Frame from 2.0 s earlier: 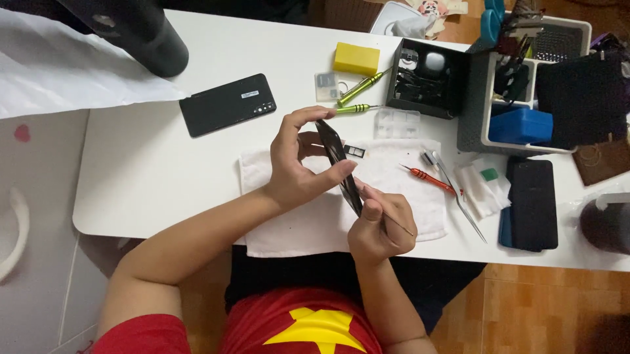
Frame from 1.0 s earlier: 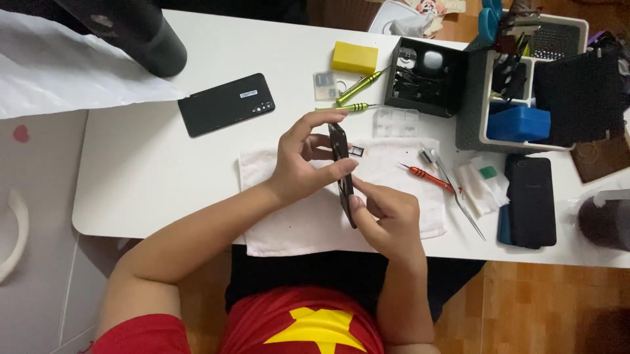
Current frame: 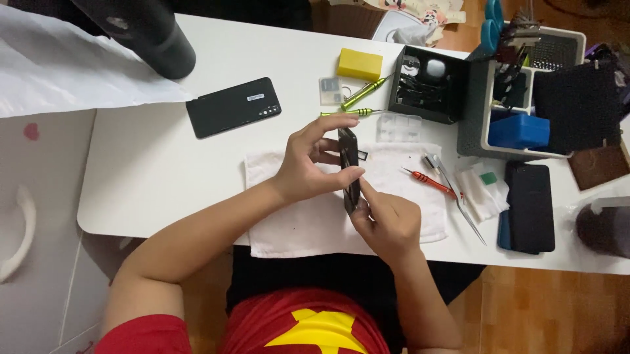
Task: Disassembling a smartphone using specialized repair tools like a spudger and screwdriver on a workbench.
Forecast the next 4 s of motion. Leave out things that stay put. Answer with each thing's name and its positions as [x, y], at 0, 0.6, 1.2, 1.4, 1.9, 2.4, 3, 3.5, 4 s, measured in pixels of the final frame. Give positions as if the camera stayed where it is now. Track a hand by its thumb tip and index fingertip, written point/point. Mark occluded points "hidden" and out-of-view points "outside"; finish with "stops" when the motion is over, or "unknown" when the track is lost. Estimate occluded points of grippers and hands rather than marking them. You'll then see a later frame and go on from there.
black smartphone body: [350, 171] [357, 181] [355, 179] [353, 180] [350, 179] [348, 177] [347, 181] [342, 182] [339, 183]
left hand: [360, 172]/[354, 126] [366, 189]/[366, 130] [364, 185]/[364, 125] [363, 185]/[365, 127] [349, 182]/[364, 131] [343, 179]/[357, 128] [337, 180]/[364, 130] [337, 181]/[365, 131] [335, 169]/[359, 135]
right hand: [368, 201]/[362, 179] [370, 195]/[370, 174] [368, 190]/[369, 159] [368, 192]/[367, 161] [358, 188]/[361, 160] [357, 185]/[354, 158] [358, 186]/[357, 162] [351, 187]/[350, 162] [343, 188]/[343, 163]

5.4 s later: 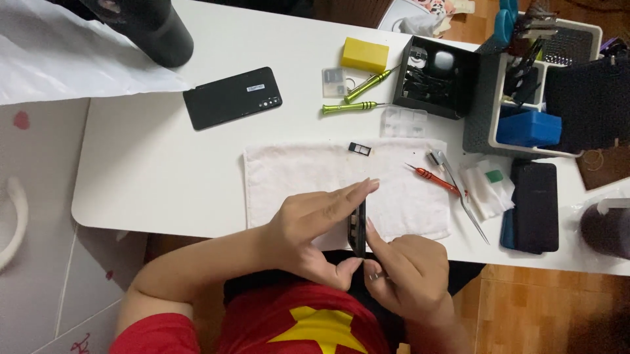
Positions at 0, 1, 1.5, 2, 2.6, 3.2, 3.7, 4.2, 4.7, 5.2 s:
black smartphone body: [358, 226] [357, 231] [364, 230] [364, 220] [364, 210] [365, 201] [369, 204] [367, 216] [371, 230] [371, 235]
thin metal spudger: [374, 276] [359, 298] [385, 268] [384, 243] [381, 226] [378, 211] [393, 194] [406, 192] [427, 206] [422, 194]
left hand: [354, 254]/[366, 187] [351, 254]/[350, 180] [368, 255]/[366, 185] [370, 236]/[368, 185] [367, 224]/[361, 187] [366, 213]/[362, 183] [370, 212]/[361, 181] [378, 222]/[353, 176] [389, 234]/[348, 170] [390, 238]/[345, 178]
right hand: [372, 257]/[368, 225] [359, 265]/[365, 242] [378, 265]/[374, 216] [378, 244]/[367, 213] [375, 225]/[367, 201] [373, 209]/[371, 202] [382, 211]/[375, 203] [393, 203]/[384, 207] [395, 214]/[389, 213] [396, 203]/[391, 209]

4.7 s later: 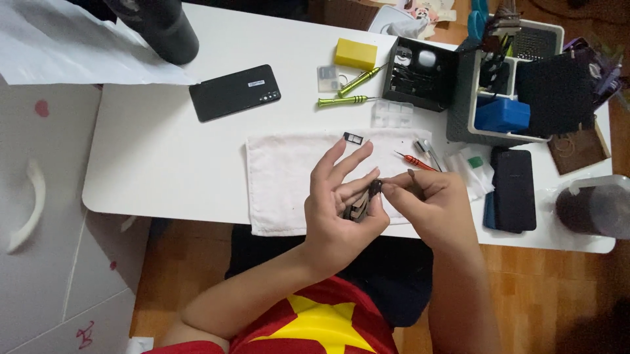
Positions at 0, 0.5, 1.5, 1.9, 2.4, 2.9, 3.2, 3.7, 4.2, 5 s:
black smartphone body: [364, 201] [364, 206] [363, 200] [365, 198] [367, 196] [371, 184] [369, 187] [365, 193] [361, 199] [365, 168]
thin metal spudger: [413, 180] [409, 171] [419, 186] [425, 193] [419, 185] [414, 182] [405, 181] [399, 171] [402, 172] [434, 156]
left hand: [380, 201]/[343, 142] [381, 205]/[340, 149] [373, 202]/[345, 139] [373, 202]/[347, 139] [372, 201]/[348, 138] [366, 197]/[338, 131] [361, 195]/[334, 128] [366, 192]/[345, 133] [365, 210]/[349, 213] [380, 173]/[382, 156]
right hand: [385, 188]/[380, 189] [386, 181]/[382, 186] [428, 188]/[414, 202] [417, 193]/[393, 193] [411, 186]/[387, 197] [389, 174]/[379, 195] [373, 175]/[372, 195] [376, 167]/[381, 194] [393, 164]/[373, 188] [427, 156]/[395, 161]

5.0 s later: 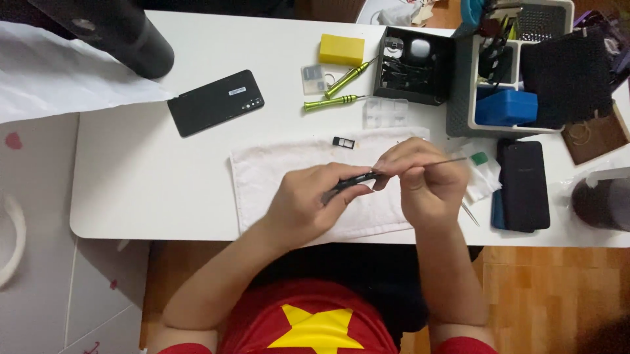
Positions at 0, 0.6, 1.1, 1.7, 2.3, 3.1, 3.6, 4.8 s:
black smartphone body: [350, 183] [343, 170] [343, 169] [343, 172] [344, 175] [345, 177] [349, 175] [357, 168]
thin metal spudger: [425, 165] [414, 137] [404, 115] [399, 114] [404, 118] [406, 123] [408, 118] [413, 133]
left hand: [367, 187]/[368, 168] [368, 166]/[378, 176] [342, 139]/[374, 176] [344, 140]/[372, 178] [349, 140]/[376, 175] [349, 149]/[373, 177] [357, 145]/[374, 180] [363, 158]/[377, 176]
right hand: [417, 168]/[384, 172] [403, 138]/[394, 130] [394, 116]/[388, 117] [388, 113]/[383, 118] [392, 117]/[387, 122] [397, 124]/[390, 131] [397, 120]/[391, 128] [392, 134]/[390, 146]

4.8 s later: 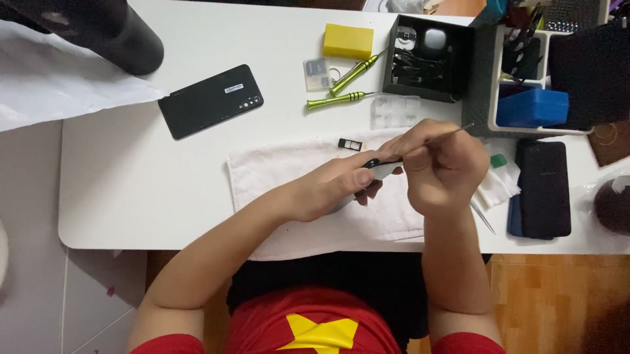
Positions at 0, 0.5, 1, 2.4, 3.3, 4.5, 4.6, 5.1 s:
black smartphone body: [368, 179] [369, 175] [355, 168] [368, 174] [366, 176] [358, 167] [357, 162] [357, 173]
thin metal spudger: [433, 141] [434, 136] [441, 121] [443, 142] [447, 141] [391, 135] [389, 128] [478, 147]
left hand: [376, 171]/[390, 186] [368, 167]/[397, 179] [350, 160]/[391, 165] [373, 185]/[397, 156] [372, 195]/[402, 148] [375, 212]/[375, 130] [365, 197]/[372, 129] [351, 200]/[383, 139]
right hand: [409, 142]/[405, 154] [407, 135]/[403, 148] [422, 121]/[417, 136] [424, 147]/[415, 159] [432, 146]/[423, 155] [377, 168]/[382, 118] [376, 166]/[371, 125] [489, 151]/[436, 112]

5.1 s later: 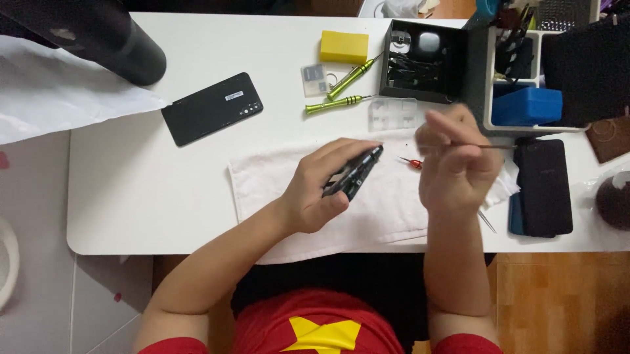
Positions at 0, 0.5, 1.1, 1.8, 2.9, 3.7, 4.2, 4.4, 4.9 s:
black smartphone body: [352, 174] [358, 185] [354, 179] [350, 176] [351, 178] [348, 172] [344, 168] [340, 162] [333, 158]
thin metal spudger: [471, 147] [446, 152] [443, 144] [440, 143] [434, 147] [429, 138] [421, 140] [411, 141] [402, 137]
left hand: [347, 200]/[378, 141] [343, 205]/[388, 159] [338, 199]/[390, 158] [327, 194]/[384, 160] [331, 194]/[380, 161] [326, 190]/[379, 157] [319, 183]/[378, 154] [309, 179]/[370, 155] [311, 158]/[353, 144]
right hand: [481, 151]/[429, 114] [438, 158]/[401, 168] [435, 152]/[396, 161] [439, 148]/[396, 161] [441, 152]/[399, 162] [428, 145]/[391, 160] [414, 147]/[384, 145] [398, 148]/[376, 139] [376, 139]/[366, 124]

